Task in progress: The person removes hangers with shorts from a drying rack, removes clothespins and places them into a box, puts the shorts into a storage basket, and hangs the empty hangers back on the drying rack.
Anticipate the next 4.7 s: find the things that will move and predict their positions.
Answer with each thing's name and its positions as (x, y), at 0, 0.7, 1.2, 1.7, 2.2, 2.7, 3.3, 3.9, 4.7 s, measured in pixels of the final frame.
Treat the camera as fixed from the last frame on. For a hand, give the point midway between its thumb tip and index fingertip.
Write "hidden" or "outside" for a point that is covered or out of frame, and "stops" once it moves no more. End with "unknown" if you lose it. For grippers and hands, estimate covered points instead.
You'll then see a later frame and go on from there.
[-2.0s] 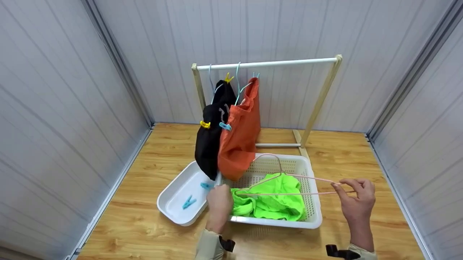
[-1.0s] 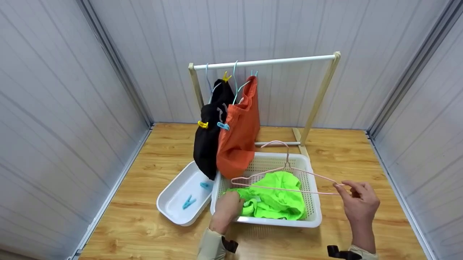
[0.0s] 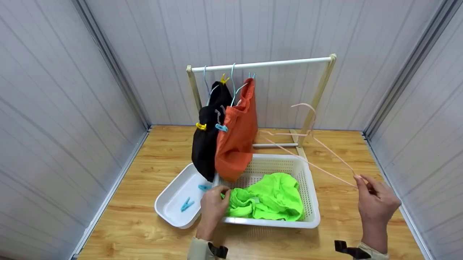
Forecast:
pink wire hanger: (309, 149) (314, 112) (318, 102) (316, 104) (313, 103) stops
left hand: (228, 189) (228, 190) (228, 190) (228, 190) (228, 191) (229, 191) (229, 192) (225, 190) (190, 151)
right hand: (357, 175) (357, 138) (354, 124) (347, 128) (336, 136) (332, 148) (304, 157) (256, 157) (228, 142)

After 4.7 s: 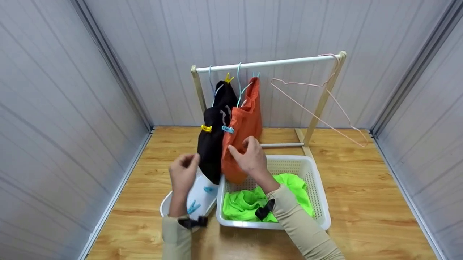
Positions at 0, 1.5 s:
blue clothespin: (256, 74) (231, 77)
blue clothespin: (228, 129) (254, 128)
left hand: (196, 154) (199, 88)
right hand: (234, 144) (253, 132)

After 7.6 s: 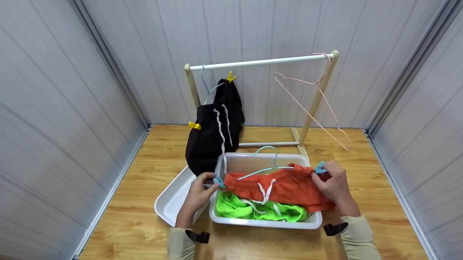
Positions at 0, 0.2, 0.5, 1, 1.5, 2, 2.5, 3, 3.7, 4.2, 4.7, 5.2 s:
light turquoise hanger: hidden (273, 172) (273, 172) (273, 178) (273, 178) (273, 177) (273, 178) (273, 179) (273, 179) (273, 179) (273, 181) (271, 193)
blue clothespin: hidden (218, 183) (219, 187) (218, 188) (219, 187) (219, 186) (208, 185) (193, 183) (193, 191) stops
blue clothespin: hidden (320, 172) (317, 174) (314, 178) (312, 177) (312, 178) (312, 178) (312, 180) (312, 179) (316, 180) (317, 181) (319, 194)

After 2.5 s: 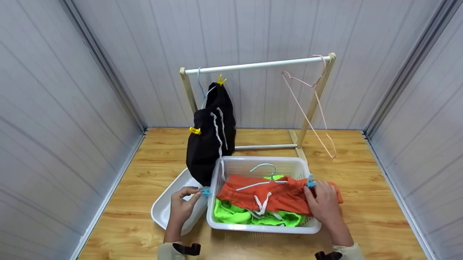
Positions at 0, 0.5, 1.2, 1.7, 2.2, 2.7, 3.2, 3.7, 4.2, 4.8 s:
orange drawstring shorts: (271, 194) (271, 195) (272, 195) (272, 195) (274, 196) (276, 196) (279, 195) (281, 189) (286, 178) (299, 170)
light turquoise hanger: (271, 182) (271, 183) (271, 183) (271, 183) (271, 185) (269, 197) (264, 195) (251, 178) (246, 164) (257, 167)
blue clothespin: (205, 191) (189, 190) (189, 198) stops
blue clothespin: (310, 182) (311, 183) (311, 183) (314, 184) (315, 185) (318, 197) (314, 190) (299, 174) (290, 153) (291, 149)
left hand: (198, 191) (184, 188) (175, 185) (185, 189) (197, 191) (200, 192) (203, 194) (210, 191) (218, 185) (238, 175)
right hand: (305, 187) (304, 188) (304, 188) (306, 187) (318, 188) (328, 191) (327, 182) (322, 170) (323, 153) (326, 130)

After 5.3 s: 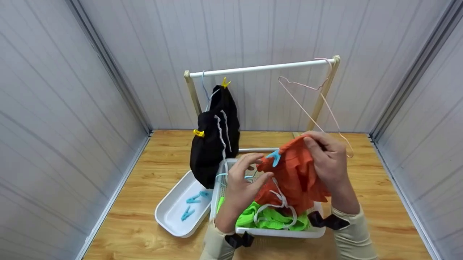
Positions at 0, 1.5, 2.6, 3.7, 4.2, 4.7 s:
blue clothespin: (274, 157) (261, 163) (211, 175) (190, 187) (201, 204) (201, 204)
left hand: (265, 163) (253, 162) (203, 175) (188, 182) (183, 183) (191, 186)
right hand: (300, 136) (293, 146) (300, 145) (301, 145) (304, 146) (308, 145)

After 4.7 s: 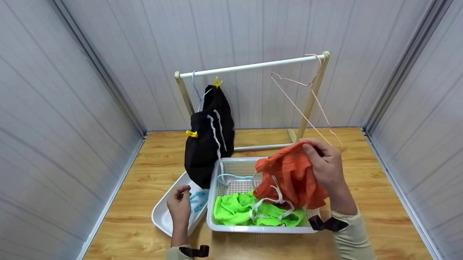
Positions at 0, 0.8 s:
left hand: (186, 187) (206, 191)
right hand: (300, 142) (334, 139)

